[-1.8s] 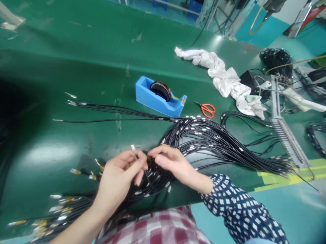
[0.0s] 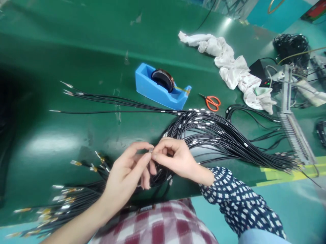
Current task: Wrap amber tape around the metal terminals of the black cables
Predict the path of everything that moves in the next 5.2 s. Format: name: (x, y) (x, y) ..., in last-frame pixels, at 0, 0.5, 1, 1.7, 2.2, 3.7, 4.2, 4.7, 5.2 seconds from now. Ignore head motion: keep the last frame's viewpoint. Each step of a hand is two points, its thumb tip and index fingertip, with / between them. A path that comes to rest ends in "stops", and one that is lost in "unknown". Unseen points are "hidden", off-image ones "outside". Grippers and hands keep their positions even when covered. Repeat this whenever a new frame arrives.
black cable with metal terminal: (110, 112) (110, 112) (110, 112) (110, 112) (110, 112) (114, 140) (143, 154) (147, 156) (135, 149)
left hand: (152, 154)/(152, 147) (155, 157)/(146, 163) (156, 157)/(149, 166) (156, 155)/(152, 158) (155, 156)/(150, 164) (61, 130)/(74, 125) (148, 160)/(151, 165) (153, 160)/(154, 162) (139, 151)/(147, 149)
right hand: (151, 154)/(154, 158) (151, 154)/(152, 157) (150, 157)/(152, 155) (149, 155)/(152, 153) (149, 156)/(151, 152) (160, 133)/(159, 137) (154, 133)/(152, 137) (143, 146)/(147, 146) (217, 106)/(214, 103)

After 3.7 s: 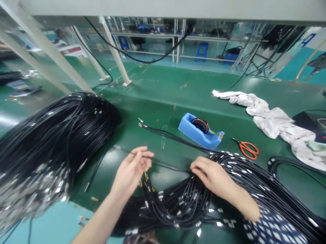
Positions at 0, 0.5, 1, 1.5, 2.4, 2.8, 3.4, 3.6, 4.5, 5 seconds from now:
orange-handled scissors: (247, 148) (247, 148) (247, 148) (245, 149) (228, 201) (220, 212) (219, 218) (220, 219) (218, 214) (217, 213)
black cable with metal terminal: (163, 165) (185, 183) (191, 187) (183, 177) (194, 202) (191, 204) (192, 206) (193, 208) (192, 205) (191, 204)
left hand: (146, 151)/(148, 149) (187, 190)/(187, 197) (192, 191)/(189, 195) (185, 178)/(186, 180) (192, 204)/(198, 206) (189, 207)/(196, 212) (189, 210)/(198, 212) (189, 211)/(198, 214) (188, 209)/(195, 211) (187, 208)/(197, 211)
right hand: (195, 169)/(194, 172) (195, 167)/(192, 170) (189, 175)/(189, 177) (253, 155)/(248, 151) (221, 203)/(226, 201) (211, 224)/(228, 212) (211, 228)/(230, 219) (212, 233)/(234, 223) (210, 221)/(229, 217) (209, 217)/(225, 213)

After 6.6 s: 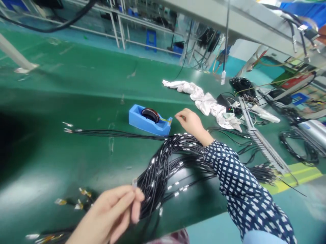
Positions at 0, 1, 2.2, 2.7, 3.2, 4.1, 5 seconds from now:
black cable with metal terminal: (134, 188) (135, 186) (141, 185) hidden hidden (130, 177) (136, 179)
piece of amber tape: hidden hidden (170, 122) (170, 122) (172, 134) (145, 171) (138, 178)
left hand: (137, 192)/(141, 198) (139, 184)/(136, 186) (143, 185)/(142, 191) unknown
right hand: (178, 118)/(176, 118) (172, 123)/(173, 124) (173, 123)/(173, 124) (172, 120)/(174, 122) (173, 134)/(172, 137) (146, 168)/(141, 167) (137, 179)/(141, 179)

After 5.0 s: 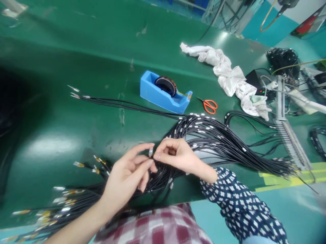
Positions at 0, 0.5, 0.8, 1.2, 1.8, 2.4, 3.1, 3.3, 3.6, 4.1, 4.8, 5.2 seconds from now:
black cable with metal terminal: (151, 157) (151, 158) (151, 158) (147, 159) (149, 159) (153, 161) (154, 160) (154, 159) (152, 161) (153, 172) (154, 183) (155, 187)
piece of amber tape: (153, 157) (153, 157) (154, 158) (156, 162) (159, 152) (154, 157) (154, 158) (154, 156) (153, 157) stops
left hand: (153, 158)/(152, 145) (153, 158)/(153, 146) (154, 158)/(155, 148) (156, 160)/(155, 163) (151, 157)/(151, 149) (155, 161)/(156, 149) (155, 160)/(157, 150) (154, 156)/(156, 150) (158, 160)/(152, 159) (158, 161)/(153, 168) (161, 164)/(154, 169) (161, 166)/(153, 173)
right hand: (152, 158)/(156, 157) (153, 158)/(156, 159) (157, 160)/(156, 161) (158, 163)/(157, 165) (160, 154)/(162, 156) (154, 160)/(158, 159) (156, 160)/(158, 160) (154, 160)/(158, 160) (154, 161)/(157, 159) (155, 158)/(157, 158) (156, 159)/(158, 159) (157, 164)/(158, 159)

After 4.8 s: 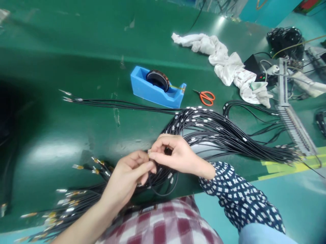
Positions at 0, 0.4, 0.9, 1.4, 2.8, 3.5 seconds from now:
black cable with metal terminal: hidden hidden hidden (130, 106) (139, 159) (149, 165)
left hand: (157, 161)/(150, 165) (156, 162)/(150, 169) (154, 162)/(154, 169) (122, 163)/(108, 177) (143, 157)/(150, 157) (152, 168)/(157, 179)
right hand: (150, 156)/(153, 155) (150, 160)/(153, 156) (147, 158)/(146, 157) (153, 110)/(153, 110) (132, 141)/(128, 147) (148, 137)/(140, 144)

